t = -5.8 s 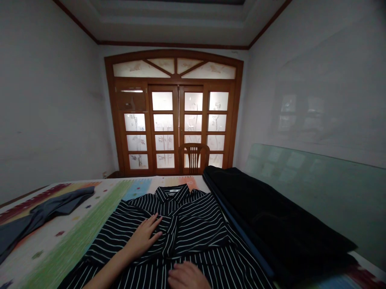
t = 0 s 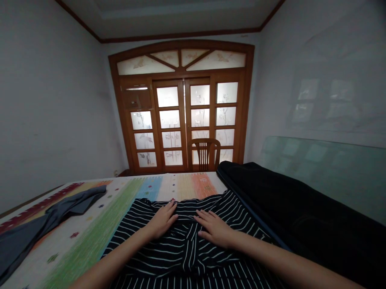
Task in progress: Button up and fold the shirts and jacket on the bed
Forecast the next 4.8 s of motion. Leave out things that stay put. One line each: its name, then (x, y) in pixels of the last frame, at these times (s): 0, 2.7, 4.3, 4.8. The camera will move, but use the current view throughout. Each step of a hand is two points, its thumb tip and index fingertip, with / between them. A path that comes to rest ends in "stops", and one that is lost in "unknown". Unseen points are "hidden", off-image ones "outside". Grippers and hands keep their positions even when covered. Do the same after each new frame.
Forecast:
black shirt with white stripes: (188, 247) outside outside (174, 274)

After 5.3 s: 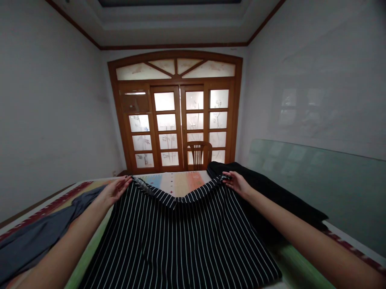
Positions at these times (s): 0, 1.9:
left hand: (127, 182)/(130, 178) (156, 212)/(152, 213)
right hand: (229, 173)/(222, 173) (207, 205)/(208, 203)

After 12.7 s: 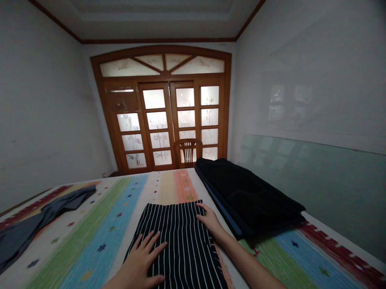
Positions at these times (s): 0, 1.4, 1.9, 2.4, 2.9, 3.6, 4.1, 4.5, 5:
black shirt with white stripes: (178, 245) (173, 236) (171, 242) (171, 241) (171, 236) (179, 240) (209, 237) (262, 242) (284, 193)
left hand: (163, 283)/(167, 244) (161, 215)/(163, 216) (149, 213)/(144, 212) (153, 212)/(153, 205) (157, 212)/(164, 192) (166, 228)/(177, 221) (186, 258)/(193, 239) (205, 253)/(212, 245) (228, 174)/(230, 168)
right hand: (199, 217)/(194, 205) (158, 274)/(150, 276) (198, 219)/(197, 210) (198, 219)/(196, 210) (194, 216)/(197, 199) (187, 222)/(183, 227) (224, 216)/(224, 223) (307, 229)/(303, 235) (307, 146)/(302, 146)

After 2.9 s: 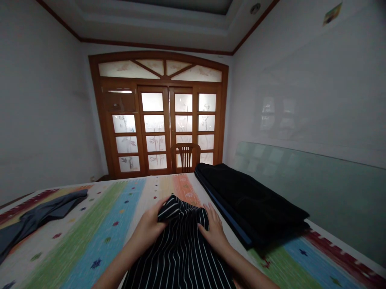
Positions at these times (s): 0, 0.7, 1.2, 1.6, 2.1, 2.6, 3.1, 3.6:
black shirt with white stripes: (180, 247) (193, 252) (227, 248) (289, 252) (305, 198) (242, 181) (236, 180) (236, 177)
left hand: (166, 220)/(172, 197) (178, 238)/(189, 229) (202, 273)/(206, 250) (227, 266)/(232, 257) (245, 179)/(246, 173) (222, 157)/(212, 149) (231, 192)/(228, 183) (232, 184)/(235, 186)
right hand: (201, 224)/(203, 206) (199, 230)/(195, 237) (243, 223)/(245, 231) (336, 237)/(331, 244) (324, 152)/(315, 153) (245, 153)/(248, 147) (238, 183)/(235, 178) (259, 183)/(250, 176)

